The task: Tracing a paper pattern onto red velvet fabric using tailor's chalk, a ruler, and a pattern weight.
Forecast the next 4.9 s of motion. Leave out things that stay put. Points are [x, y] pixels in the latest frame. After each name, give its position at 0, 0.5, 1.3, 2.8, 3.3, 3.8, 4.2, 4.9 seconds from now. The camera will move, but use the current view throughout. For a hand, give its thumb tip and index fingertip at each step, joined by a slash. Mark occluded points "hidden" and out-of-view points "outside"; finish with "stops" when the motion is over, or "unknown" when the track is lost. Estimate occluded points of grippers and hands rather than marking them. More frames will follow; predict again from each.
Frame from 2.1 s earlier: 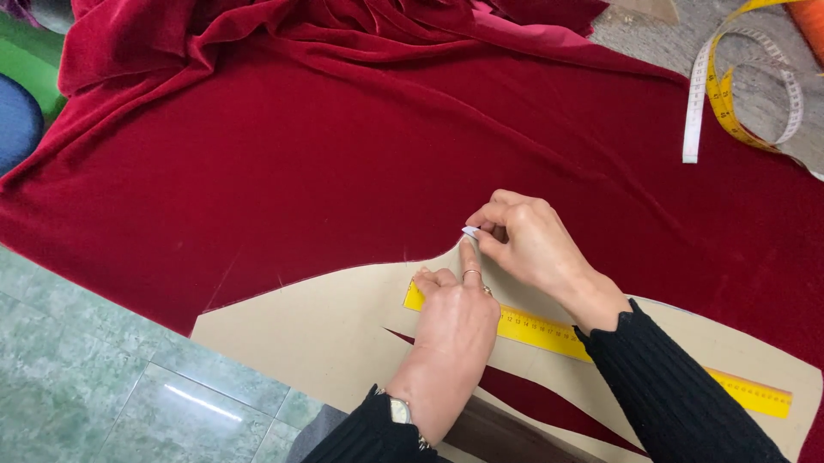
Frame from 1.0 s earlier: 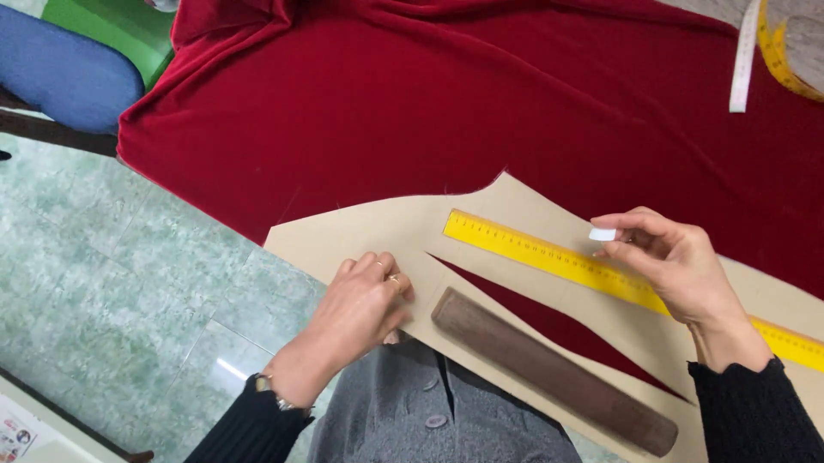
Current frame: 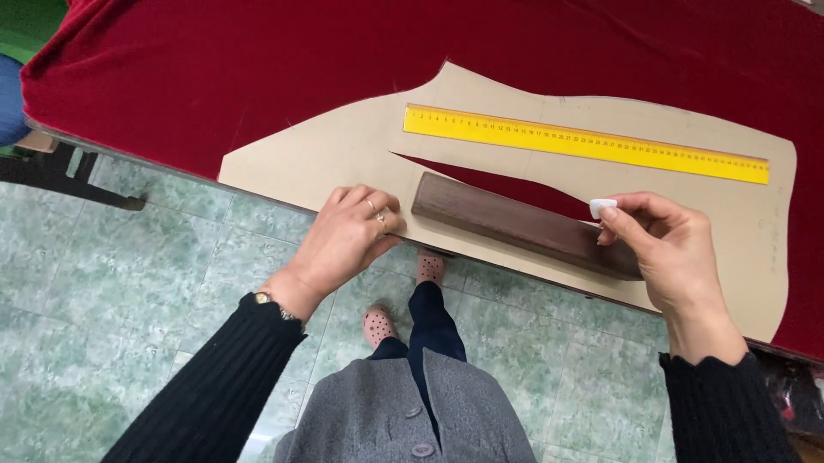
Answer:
white tailor's chalk: [603, 207] [597, 211] [527, 42] [461, 51] [496, 58] [491, 53] [507, 62] [515, 62]
left hand: [401, 238]/[401, 231] [401, 238]/[402, 227] [499, 125]/[487, 88] [512, 132]/[508, 96] [514, 128]/[508, 94] [516, 128]/[511, 87] [518, 124]/[510, 90] [523, 132]/[524, 94]
right hand: [601, 208]/[601, 205] [596, 213]/[597, 208] [529, 44]/[527, 38] [468, 51]/[458, 45] [501, 58]/[493, 58] [498, 53]/[488, 51] [516, 62]/[507, 63] [526, 61]/[514, 59]

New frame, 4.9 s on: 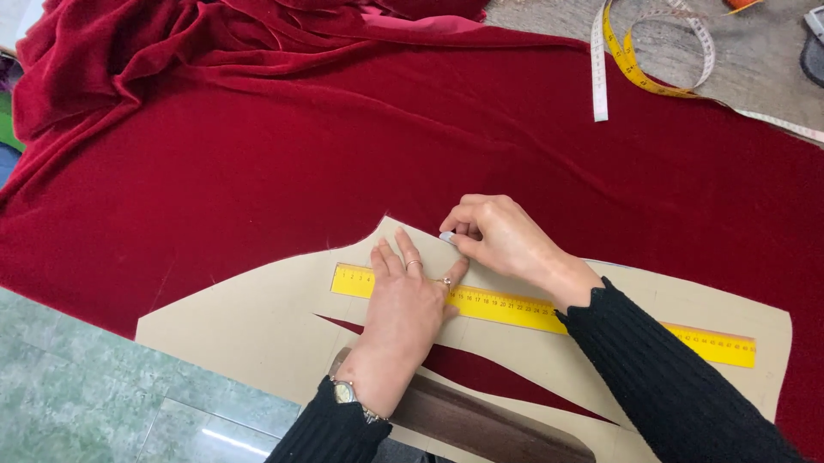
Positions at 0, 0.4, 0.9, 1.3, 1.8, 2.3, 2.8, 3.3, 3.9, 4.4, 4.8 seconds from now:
white tailor's chalk: [447, 237] [482, 249] [477, 248] [477, 245] [477, 248] [493, 254] [486, 252] [515, 254] [514, 255] [590, 306] [595, 309]
left hand: [453, 313]/[461, 262] [451, 307]/[460, 267] [489, 323]/[484, 278] [482, 329]/[488, 271] [484, 327]/[490, 275] [487, 323]/[496, 275] [490, 319]/[498, 271] [491, 318]/[500, 268] [496, 312]/[505, 267] [485, 306]/[505, 270] [524, 329]/[539, 294]
right hand: [458, 238]/[446, 233] [491, 250]/[480, 249] [483, 248]/[476, 248] [483, 247]/[474, 245] [482, 251]/[474, 249] [497, 254]/[493, 259] [492, 255]/[484, 254] [520, 256]/[512, 256] [522, 256]/[514, 258] [596, 307]/[591, 308] [595, 309]/[594, 313]

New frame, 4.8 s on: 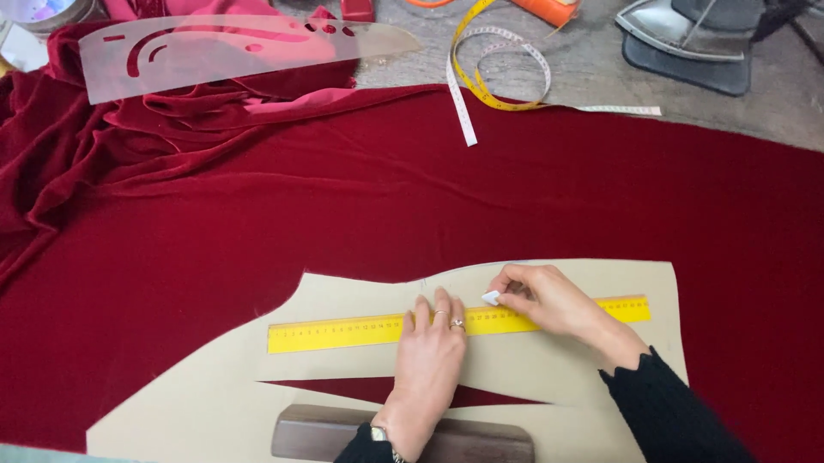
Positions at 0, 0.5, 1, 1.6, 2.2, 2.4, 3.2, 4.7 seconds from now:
white tailor's chalk: [492, 297] [430, 269] [430, 274] [448, 270] [471, 263] [466, 265] [485, 261] [517, 258]
left hand: [447, 331]/[452, 296] [455, 326]/[447, 286] [465, 318]/[450, 284] [469, 316]/[461, 279] [473, 313]/[470, 276] [474, 311]/[475, 276] [477, 305]/[488, 268] [533, 311]/[525, 276]
right hand: [492, 297]/[493, 301] [437, 265]/[439, 271] [438, 271]/[440, 277] [454, 268]/[452, 272] [477, 263]/[473, 267] [472, 265]/[468, 267] [490, 262]/[489, 265] [525, 258]/[523, 261]

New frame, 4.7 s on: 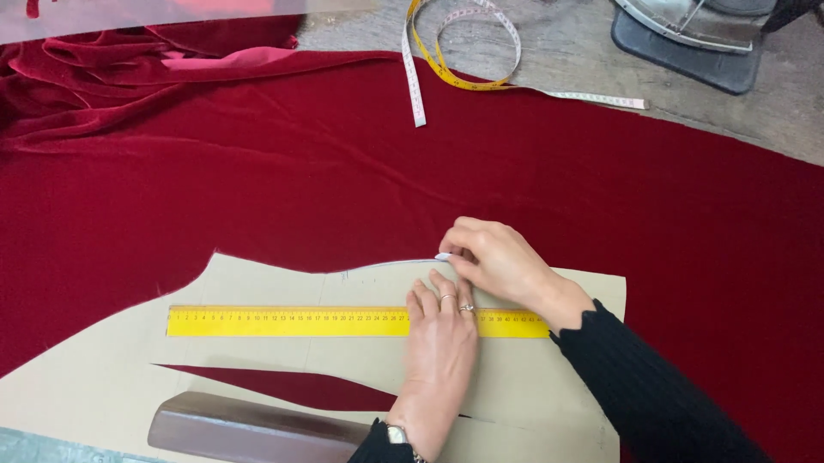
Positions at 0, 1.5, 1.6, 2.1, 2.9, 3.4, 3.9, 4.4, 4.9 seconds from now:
white tailor's chalk: [443, 256] [499, 263] [497, 264] [492, 264] [587, 316] [558, 270] [509, 265] [551, 266] [537, 269]
left hand: [461, 313]/[460, 275] [473, 315]/[482, 276] [473, 313]/[484, 276] [466, 312]/[491, 280] [513, 324]/[525, 288] [532, 326]/[537, 285] [528, 327]/[533, 289] [530, 327]/[536, 286] [530, 332]/[541, 287]
right hand: [451, 257]/[450, 260] [505, 263]/[502, 267] [506, 263]/[502, 266] [503, 265]/[501, 269] [594, 323]/[587, 313] [565, 274]/[565, 277] [515, 264]/[508, 264] [559, 267]/[550, 268] [542, 270]/[539, 274]

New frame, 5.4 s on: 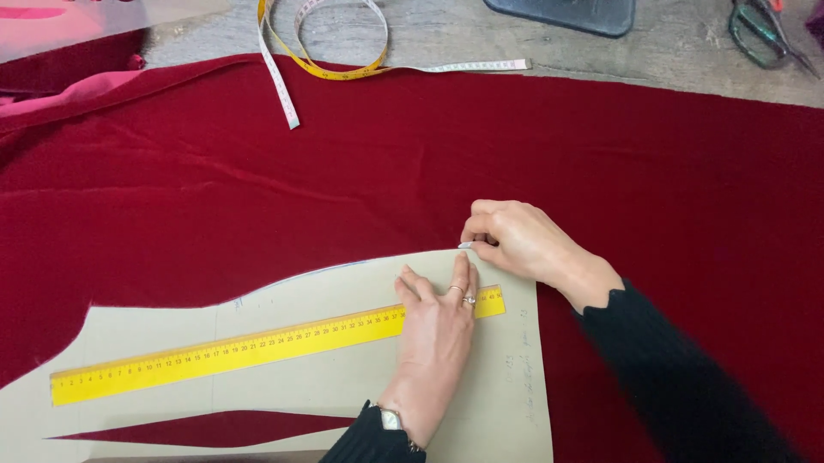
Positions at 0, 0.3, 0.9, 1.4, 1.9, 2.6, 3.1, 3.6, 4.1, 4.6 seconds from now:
white tailor's chalk: [465, 244] [467, 245] [494, 244] [530, 242] [512, 243] [572, 250] [592, 311] [595, 399] [598, 398] [624, 279]
left hand: [458, 315]/[470, 266] [456, 315]/[470, 264] [480, 314]/[484, 286] [479, 310]/[502, 276] [489, 306]/[513, 275] [484, 303]/[514, 272] [449, 338]/[485, 289] [417, 460]/[429, 413] outside outside/[553, 425]
right hand: [474, 243]/[469, 247] [478, 244]/[476, 251] [503, 245]/[498, 245] [541, 243]/[539, 249] [526, 244]/[522, 248] [583, 258]/[574, 252] [596, 318]/[597, 316] [601, 411]/[597, 382] [604, 405]/[599, 386] [632, 282]/[619, 271]

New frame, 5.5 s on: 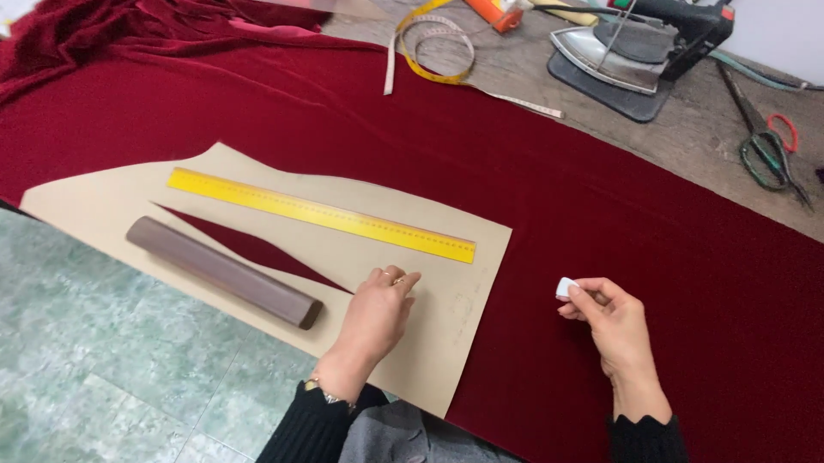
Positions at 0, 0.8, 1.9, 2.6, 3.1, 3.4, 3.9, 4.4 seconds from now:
white tailor's chalk: [566, 288] [560, 277] [546, 281] [544, 281] [537, 285] [508, 293] [496, 304] [496, 304]
left hand: [407, 305]/[415, 280] [388, 285]/[396, 262] [312, 278]/[317, 253] [323, 289]/[328, 265] [376, 328]/[390, 293] [409, 357]/[411, 305] stops
right hand: [572, 291]/[572, 283] [564, 278]/[559, 277] [551, 282]/[548, 280] [547, 283]/[543, 282] [542, 288]/[536, 287] [514, 294]/[506, 297] [503, 305]/[501, 314] [503, 304]/[501, 313]

